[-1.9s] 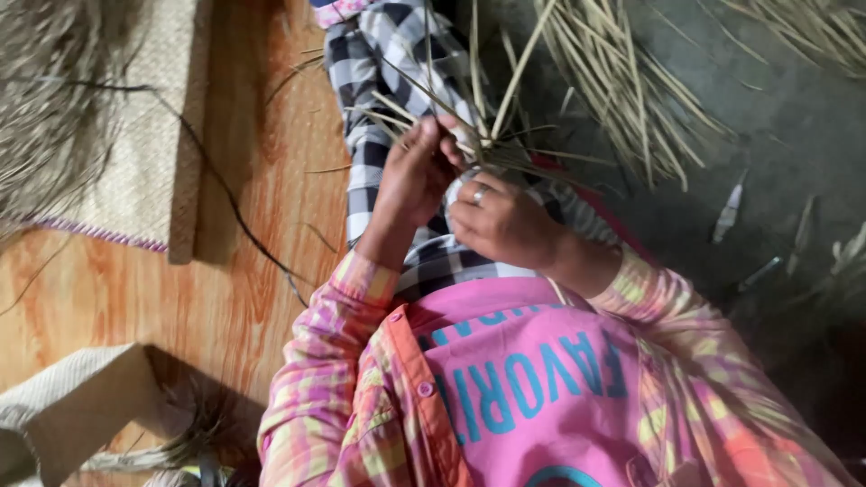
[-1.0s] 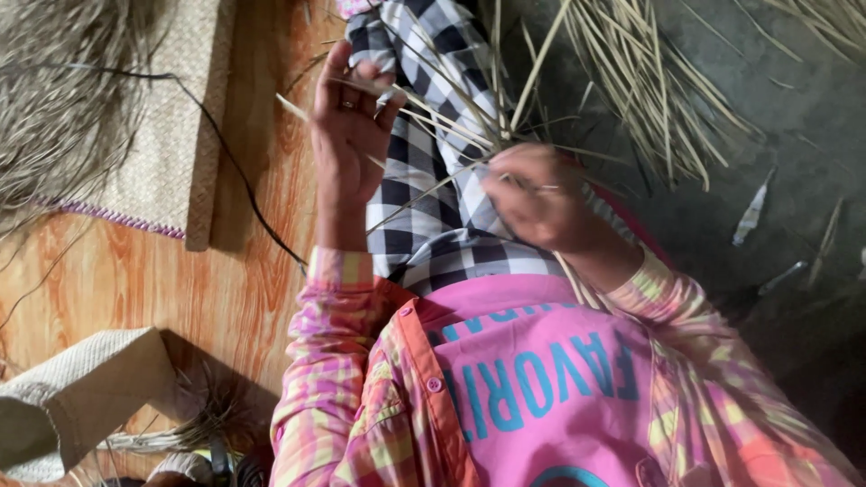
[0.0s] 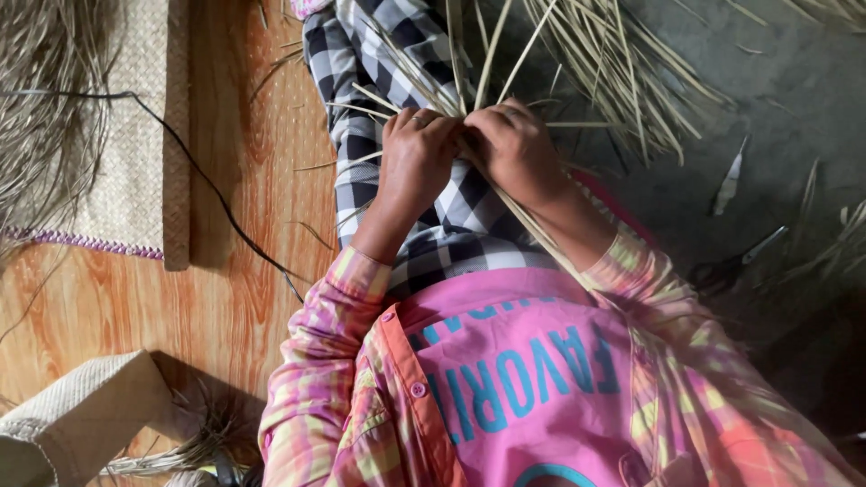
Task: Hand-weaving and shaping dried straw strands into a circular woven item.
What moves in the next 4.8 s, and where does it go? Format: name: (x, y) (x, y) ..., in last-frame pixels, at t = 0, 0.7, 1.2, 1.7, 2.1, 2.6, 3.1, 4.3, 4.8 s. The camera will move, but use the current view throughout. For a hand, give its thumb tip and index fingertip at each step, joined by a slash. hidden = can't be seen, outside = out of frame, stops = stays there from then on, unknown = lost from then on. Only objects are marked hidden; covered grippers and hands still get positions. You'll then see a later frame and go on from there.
radial woven straw piece: (464, 126) (265, 189) (337, 157) (403, 165) (397, 163) (405, 162) (405, 154) (410, 162) (420, 172)
scissors with red and black handles: (741, 260) hidden hidden (461, 102) (416, 170) (408, 162) (404, 155) (365, 162) (301, 245)
left hand: (462, 136)/(459, 125) (258, 211)/(255, 203) (335, 171)/(336, 167) (391, 172)/(395, 164) (393, 176)/(395, 168) (397, 174)/(400, 168) (403, 173)/(407, 162) (361, 168)/(362, 143) (304, 246)/(305, 239)
right hand: (463, 124)/(460, 121) (553, 78)/(549, 62) (692, 137)/(695, 143) (487, 92)/(484, 85) (408, 168)/(402, 165) (407, 170)/(412, 162) (401, 160)/(417, 152) (427, 166)/(400, 133) (429, 172)/(412, 130)

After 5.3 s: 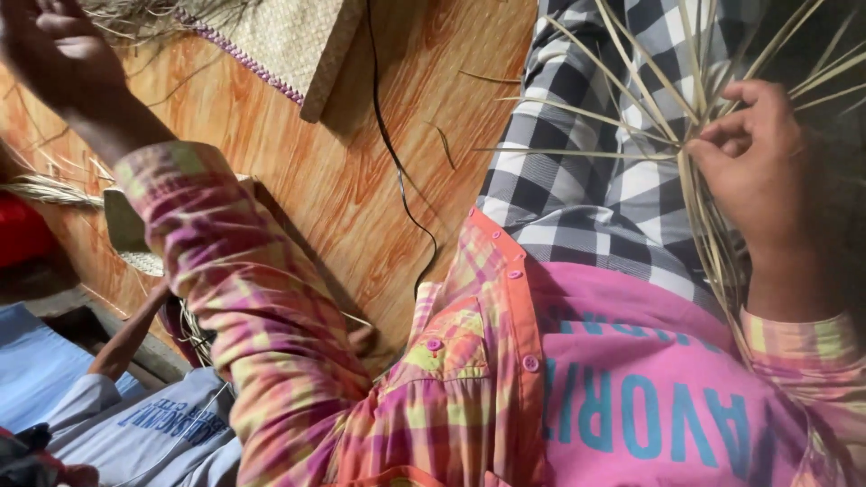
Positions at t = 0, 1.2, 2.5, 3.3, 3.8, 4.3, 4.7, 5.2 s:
radial woven straw piece: (689, 143) (661, 130) (655, 128) (650, 138) (648, 132) (651, 133) (649, 125) (652, 122)
left hand: outside (639, 141)/(648, 134) (636, 146)/(639, 140) (634, 133)/(631, 144) (629, 146)/(631, 136) (634, 136)/(642, 132) (639, 130)/(642, 128) (639, 138)/(640, 130)
right hand: (697, 146)/(728, 91) (678, 129)/(683, 82) (664, 137)/(670, 128) (655, 148)/(659, 146) (658, 136)/(658, 124) (665, 148)/(656, 141) (667, 139)/(660, 126) (662, 120)/(662, 109)

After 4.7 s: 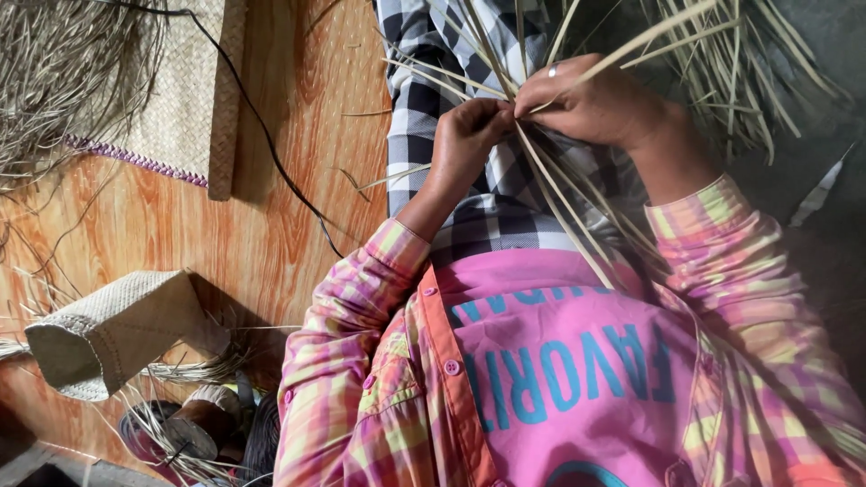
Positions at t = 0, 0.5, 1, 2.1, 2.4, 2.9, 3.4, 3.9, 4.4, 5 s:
radial woven straw piece: (514, 111) (516, 108) (527, 116) (532, 120) (532, 122) (536, 122) (532, 120) (534, 121) (528, 124) (523, 125)
left hand: (510, 118)/(514, 114) (513, 124)/(513, 117) (514, 124)/(514, 120) (525, 122)/(507, 128) (518, 115)/(502, 127) (525, 125)/(504, 141) (533, 127)/(518, 143) (532, 137)/(521, 139) (528, 136)/(524, 125) (537, 148)/(526, 133)
right hand: (532, 119)/(520, 111) (521, 105)/(516, 95) (537, 124)/(543, 109) (521, 174)/(533, 166) (538, 150)/(543, 149) (539, 149)/(540, 152) (538, 143)/(543, 146) (534, 162)/(541, 131) (532, 134)/(531, 126) (532, 125)/(523, 129)

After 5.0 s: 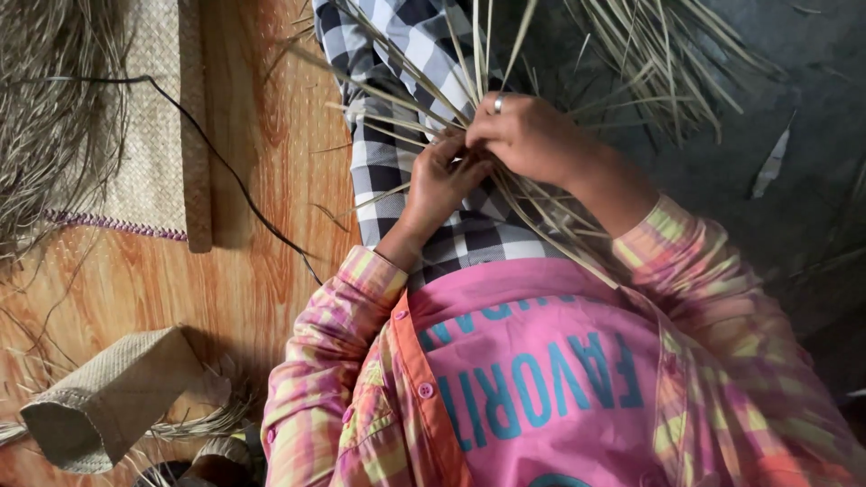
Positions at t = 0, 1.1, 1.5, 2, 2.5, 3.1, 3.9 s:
radial woven straw piece: (474, 142) (476, 142) (476, 144) (473, 142) (474, 129) (478, 130) (492, 132)
left hand: (491, 162)/(480, 148) (467, 164)/(451, 159) (451, 160)/(453, 144) (459, 158)/(467, 146) (464, 146)/(464, 137) (470, 140)/(472, 137) (482, 148)/(481, 132)
right hand: (482, 141)/(473, 146) (487, 143)/(463, 105) (485, 142)/(473, 116) (486, 142)/(474, 120) (483, 125)/(479, 118) (477, 172)/(473, 162) (506, 154)/(506, 146)

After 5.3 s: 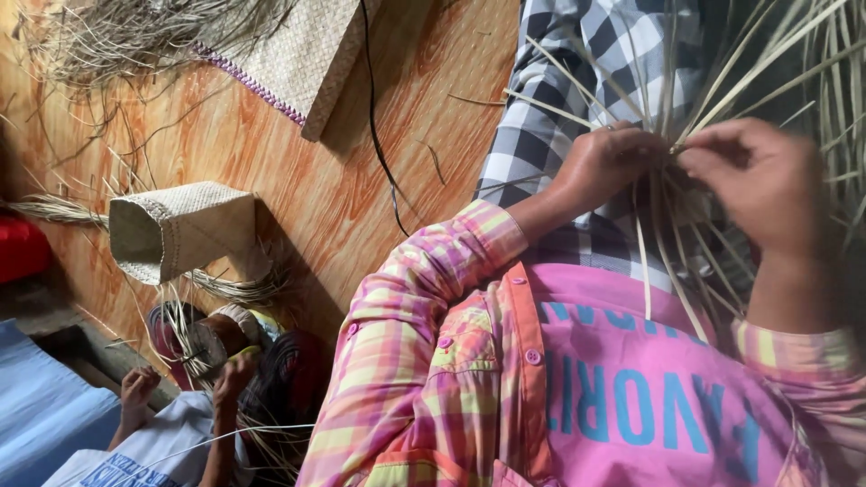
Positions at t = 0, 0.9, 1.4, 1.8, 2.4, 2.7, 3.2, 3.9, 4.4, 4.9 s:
radial woven straw piece: (673, 149) (661, 140) (650, 140) (624, 146) (629, 141) stops
left hand: (652, 161)/(662, 148) (645, 154)/(646, 143) (636, 153)/(641, 140) (606, 157)/(611, 140) (615, 149)/(618, 136) (618, 153)/(623, 138) (624, 150)/(628, 135) (619, 153)/(628, 141) (618, 150)/(626, 140) (627, 146)/(621, 138)
right hand: (690, 158)/(695, 141) (661, 174)/(664, 157) (656, 165)/(657, 152) (641, 162)/(639, 149) (634, 174)/(643, 166) (637, 185)/(644, 176) (640, 178)/(645, 176) (656, 146)/(658, 130) (656, 141)/(660, 135) (636, 169)/(643, 169)

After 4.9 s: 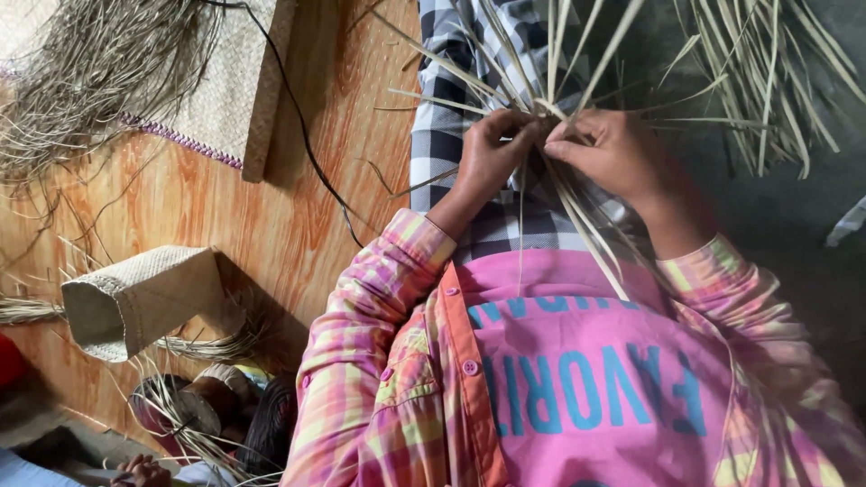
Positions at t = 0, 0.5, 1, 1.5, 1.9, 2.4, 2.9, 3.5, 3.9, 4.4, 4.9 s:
left hand: (541, 131)/(536, 124) (541, 136)/(533, 136) (549, 133)/(536, 137) (530, 137)/(534, 124) (528, 131)/(530, 131) (519, 113)/(527, 142) (517, 140)/(533, 131) (517, 122)/(521, 112) (524, 118)/(525, 109) (418, 74)/(412, 78) (526, 140)/(528, 129)
right hand: (550, 153)/(558, 152) (648, 109)/(583, 148) (532, 186)/(543, 180) (552, 122)/(543, 109) (550, 125)/(542, 112) (550, 130)/(540, 125) (554, 126)/(547, 120) (552, 124)/(551, 120) (552, 122)/(549, 116) (552, 122)/(553, 123) (558, 118)/(551, 111)

